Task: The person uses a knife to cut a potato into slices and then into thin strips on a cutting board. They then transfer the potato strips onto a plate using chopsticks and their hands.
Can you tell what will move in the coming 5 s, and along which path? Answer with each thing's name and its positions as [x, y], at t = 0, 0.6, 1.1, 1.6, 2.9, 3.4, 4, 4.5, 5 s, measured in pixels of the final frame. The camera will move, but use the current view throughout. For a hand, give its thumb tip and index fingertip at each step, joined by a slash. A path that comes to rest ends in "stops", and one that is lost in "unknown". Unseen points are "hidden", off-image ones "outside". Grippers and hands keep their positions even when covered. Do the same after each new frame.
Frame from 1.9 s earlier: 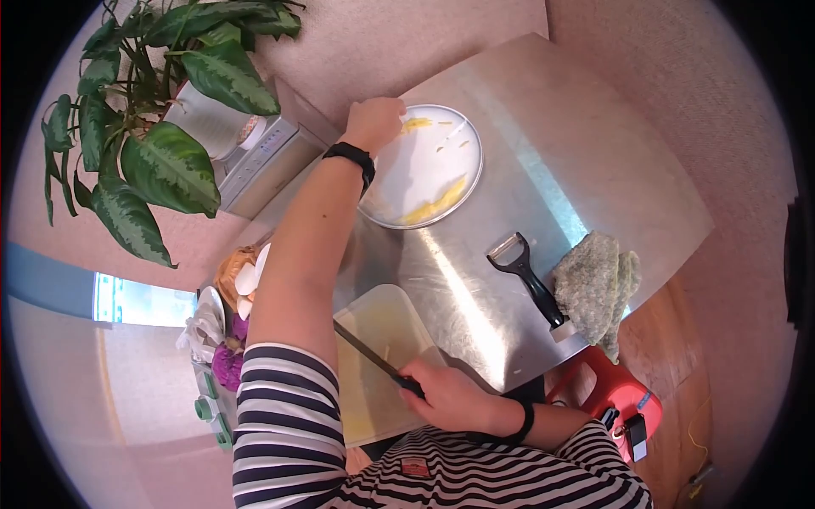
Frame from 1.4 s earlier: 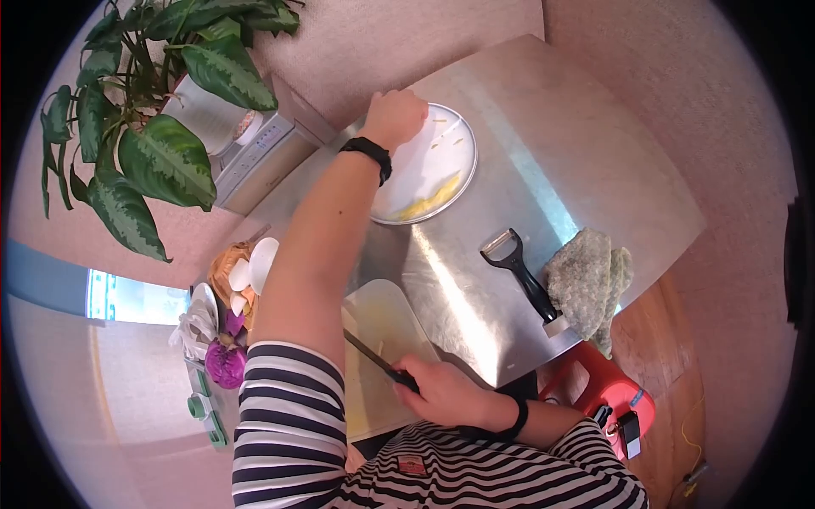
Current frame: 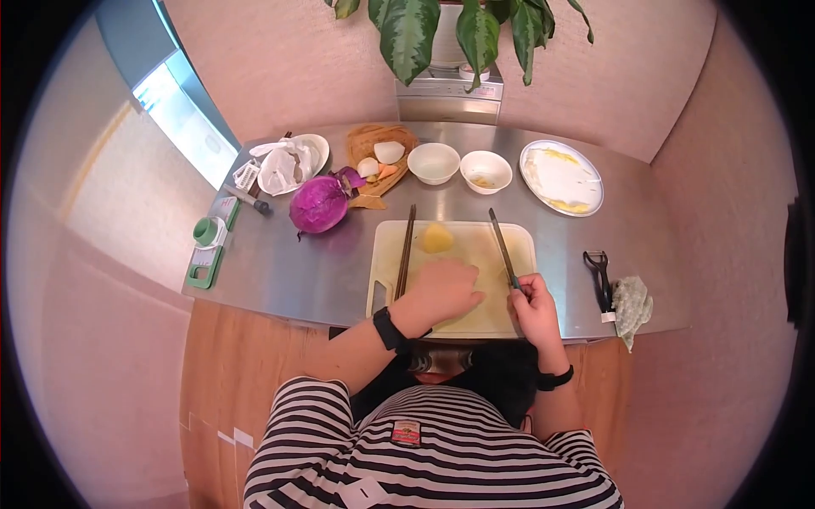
black kitchen knife with teal handle: [506, 256] [504, 255] [504, 256] [503, 257] [501, 259] [497, 260] [496, 271] stops
peeled yellow potato chunk: [436, 238] [436, 238] [436, 238] [436, 238] [436, 238] [436, 238] [443, 238] [445, 235] [374, 144]
left hand: [480, 296]/[466, 283] [483, 302]/[467, 287] [487, 301]/[468, 287] [487, 302]/[467, 288] [482, 291]/[470, 268] [407, 257]/[407, 254] [437, 247]/[443, 224] [441, 244]/[447, 225] [376, 153]/[378, 132]
right hand: [513, 290]/[515, 285] [513, 291]/[515, 287] [512, 292]/[514, 287] [512, 293]/[514, 287] [515, 293]/[518, 288] [510, 295]/[514, 287] [501, 305]/[507, 292] [505, 299]/[512, 290] [523, 293]/[519, 292]

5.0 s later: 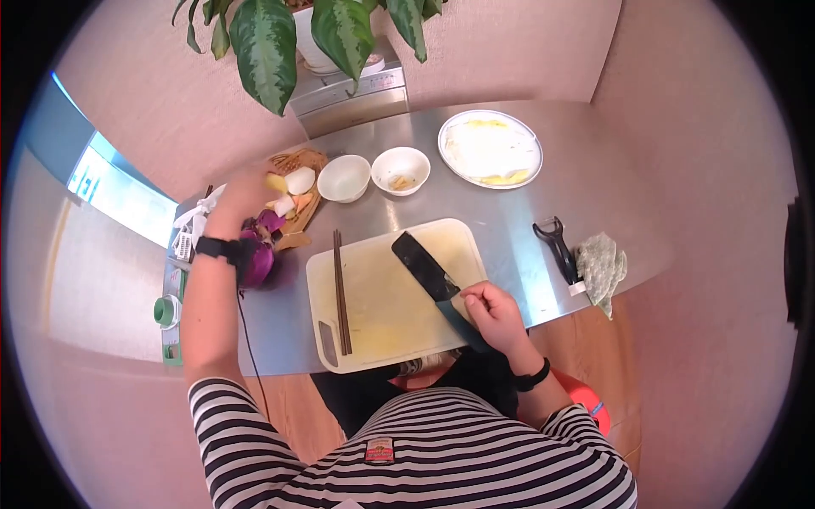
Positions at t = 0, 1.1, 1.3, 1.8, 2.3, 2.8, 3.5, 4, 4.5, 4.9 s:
black kitchen knife with teal handle: [434, 282] [434, 282] [434, 282] [434, 282] [434, 282] [433, 283] [433, 300] [429, 307] [422, 301] [424, 302]
left hand: [278, 193]/[275, 170] [270, 184]/[276, 177] [279, 177]/[281, 170] [325, 315]/[329, 301] [298, 313]/[311, 308] [411, 305]/[409, 282] [442, 286]/[438, 280] [440, 271]/[428, 267] [454, 240]/[446, 237] [470, 171]/[460, 167]
right hand: [468, 298]/[464, 296] [477, 293]/[471, 291] [477, 291]/[471, 290] [475, 294]/[484, 306] [488, 291]/[490, 302] [459, 327]/[473, 314] [471, 336]/[479, 324] [467, 341]/[476, 328] [465, 332]/[475, 321] [466, 332]/[475, 320]

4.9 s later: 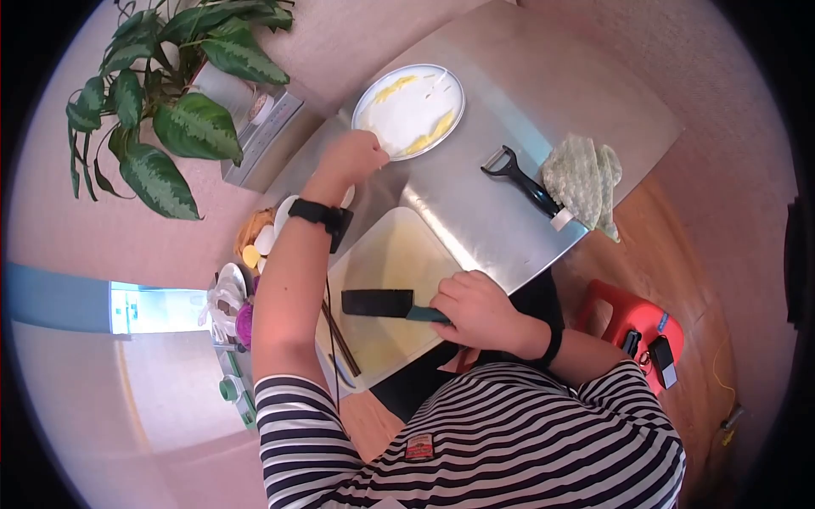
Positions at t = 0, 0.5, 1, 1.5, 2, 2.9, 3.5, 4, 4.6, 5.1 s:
black kitchen knife with teal handle: [397, 305] [398, 302] [402, 297] [402, 300] [403, 288] [405, 275] stops
pair of dark wooden chopsticks: [336, 331] [336, 331] [336, 331] [336, 331] [336, 331] [336, 331] [324, 342] [325, 345] [344, 347] [339, 338]
left hand: [380, 155]/[373, 155] [389, 87]/[383, 86] [409, 72]/[405, 74] [400, 71]/[400, 69] [378, 198]/[375, 181] [341, 342]/[320, 320] [343, 347]/[337, 337] [346, 349]/[340, 343] [353, 336]/[360, 330] [356, 331]/[358, 327]
right hand: [439, 325]/[444, 310] [441, 325]/[441, 307] [446, 325]/[447, 306] [445, 325]/[442, 305] [442, 315]/[440, 301] [418, 323]/[421, 301] [411, 327]/[420, 304] [388, 364]/[378, 342] [370, 372]/[340, 348] [382, 350]/[388, 338]

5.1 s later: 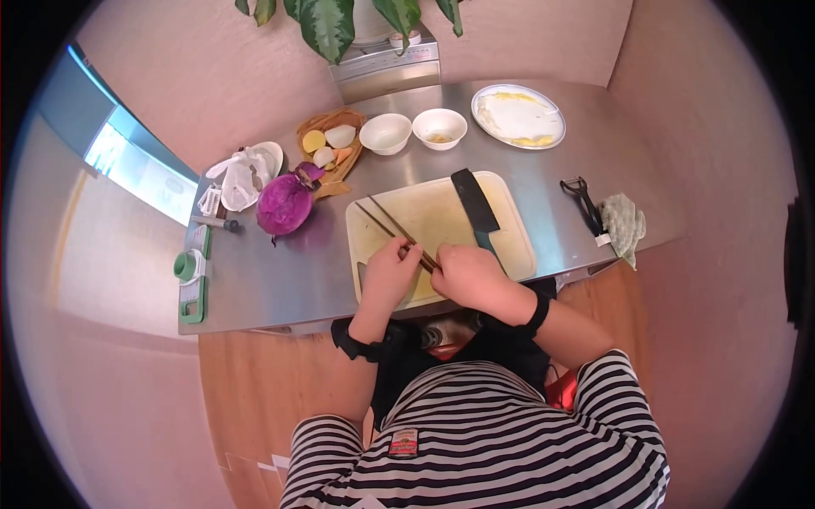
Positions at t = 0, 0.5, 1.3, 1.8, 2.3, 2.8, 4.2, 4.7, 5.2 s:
pair of dark wooden chopsticks: [405, 242] [413, 227] [531, 164] [496, 177] [573, 87] [558, 82] [522, 78] stops
left hand: [417, 247]/[412, 248] [411, 220]/[418, 222] [385, 214]/[375, 230] [347, 232]/[353, 224] [312, 227]/[324, 228] stops
right hand: [440, 272]/[449, 265] [432, 295]/[424, 244] [523, 158]/[521, 166] [474, 183]/[484, 197] [564, 71]/[570, 91] [549, 69]/[554, 86] [521, 59]/[516, 83] [520, 60]/[515, 81] [513, 63]/[512, 84]

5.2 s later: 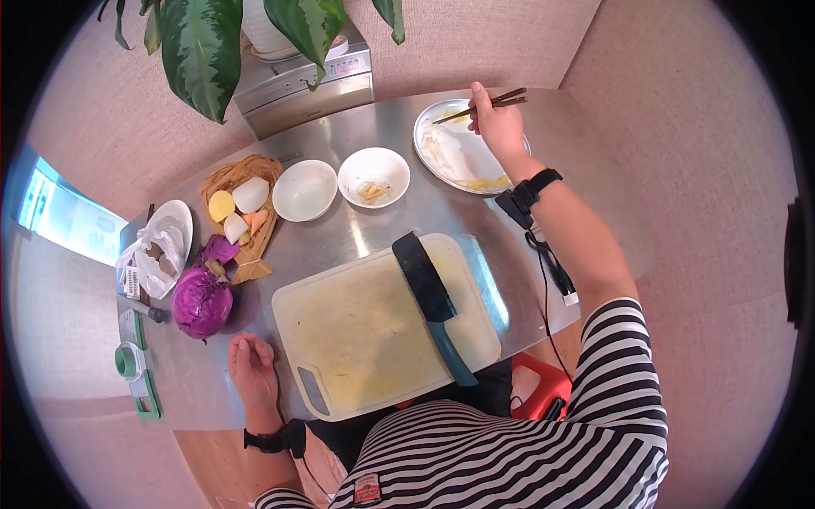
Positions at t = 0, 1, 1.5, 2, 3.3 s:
pair of dark wooden chopsticks: [480, 108] [492, 135] [507, 135] [508, 137] [542, 155]
right hand: [475, 84]/[471, 111] [497, 101]/[486, 137] [521, 99]/[500, 135] [519, 103]/[503, 137] [552, 120]/[532, 152]

